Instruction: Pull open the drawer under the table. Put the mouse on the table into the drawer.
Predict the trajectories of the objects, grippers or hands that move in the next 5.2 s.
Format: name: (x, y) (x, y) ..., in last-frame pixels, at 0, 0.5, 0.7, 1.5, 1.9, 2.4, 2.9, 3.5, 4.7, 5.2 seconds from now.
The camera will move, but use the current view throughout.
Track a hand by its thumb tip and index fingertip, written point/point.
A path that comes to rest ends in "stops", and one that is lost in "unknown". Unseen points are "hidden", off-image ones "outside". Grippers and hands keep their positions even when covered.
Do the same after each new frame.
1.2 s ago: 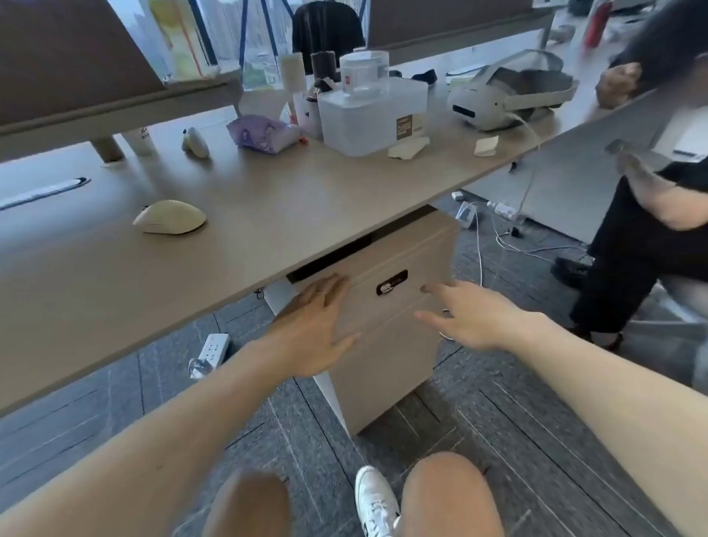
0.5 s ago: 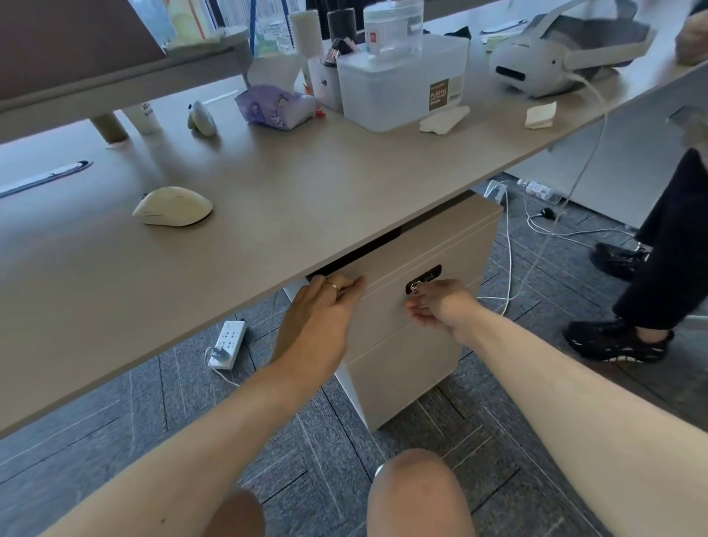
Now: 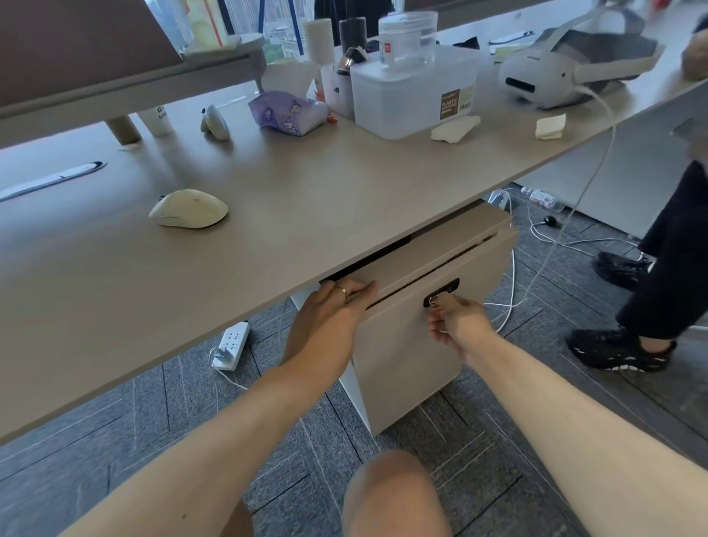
beige drawer with black lock: (437, 297) (460, 327) (477, 339) (489, 352) (486, 345) (496, 355) stops
cream computer mouse: (189, 209) (189, 209) (189, 209) (189, 209) (189, 209) (189, 209) (189, 209) (179, 220) (506, 287) (459, 320)
left hand: (347, 311)/(375, 284) (377, 325)/(372, 280) (396, 337)/(372, 279) (406, 349)/(371, 282) (422, 359)/(398, 281) (167, 283)/(155, 238) (158, 297)/(129, 260) (157, 294)/(134, 252) (416, 348)/(385, 277) (427, 368)/(380, 279)
right hand: (437, 301)/(435, 305) (501, 355)/(495, 366) (530, 381)/(519, 393) (571, 424)/(561, 440) (584, 405)/(579, 433) (329, 287)/(349, 272) (156, 227)/(166, 198) (183, 236)/(165, 199) (502, 304)/(487, 270) (471, 339)/(448, 314)

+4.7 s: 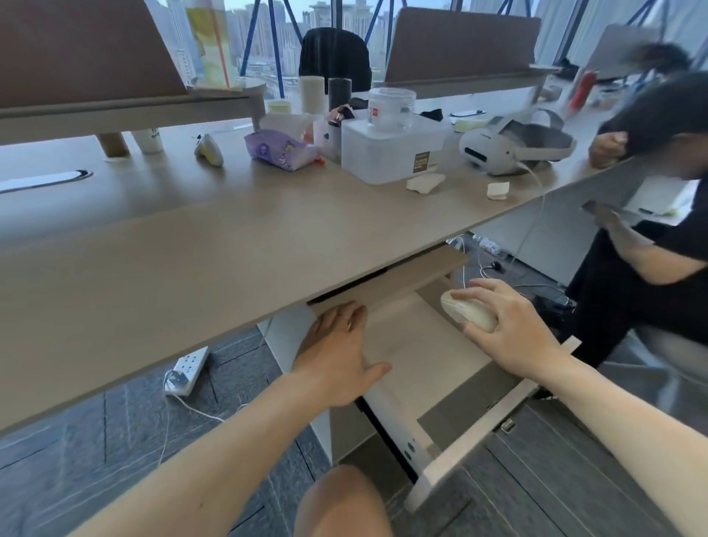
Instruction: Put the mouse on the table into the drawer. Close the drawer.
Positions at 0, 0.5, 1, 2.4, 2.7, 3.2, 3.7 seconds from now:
beige drawer with black lock: (459, 382) (459, 382) (459, 382) (461, 378) (441, 363) (419, 334) (408, 320)
cream computer mouse: (468, 310) (429, 338) (423, 343) (439, 362) (439, 362) (439, 362) hidden
left hand: (392, 362)/(367, 300) (401, 379)/(362, 301) (398, 381)/(361, 305) (412, 377)/(363, 302) (411, 383)/(363, 302) (373, 362)/(362, 306) (333, 333)/(362, 309)
right hand: (463, 327)/(451, 299) (435, 359)/(416, 337) (426, 368)/(416, 343) (505, 380)/(508, 370) (480, 356)/(485, 354) (428, 311)/(435, 313) (414, 294)/(409, 297)

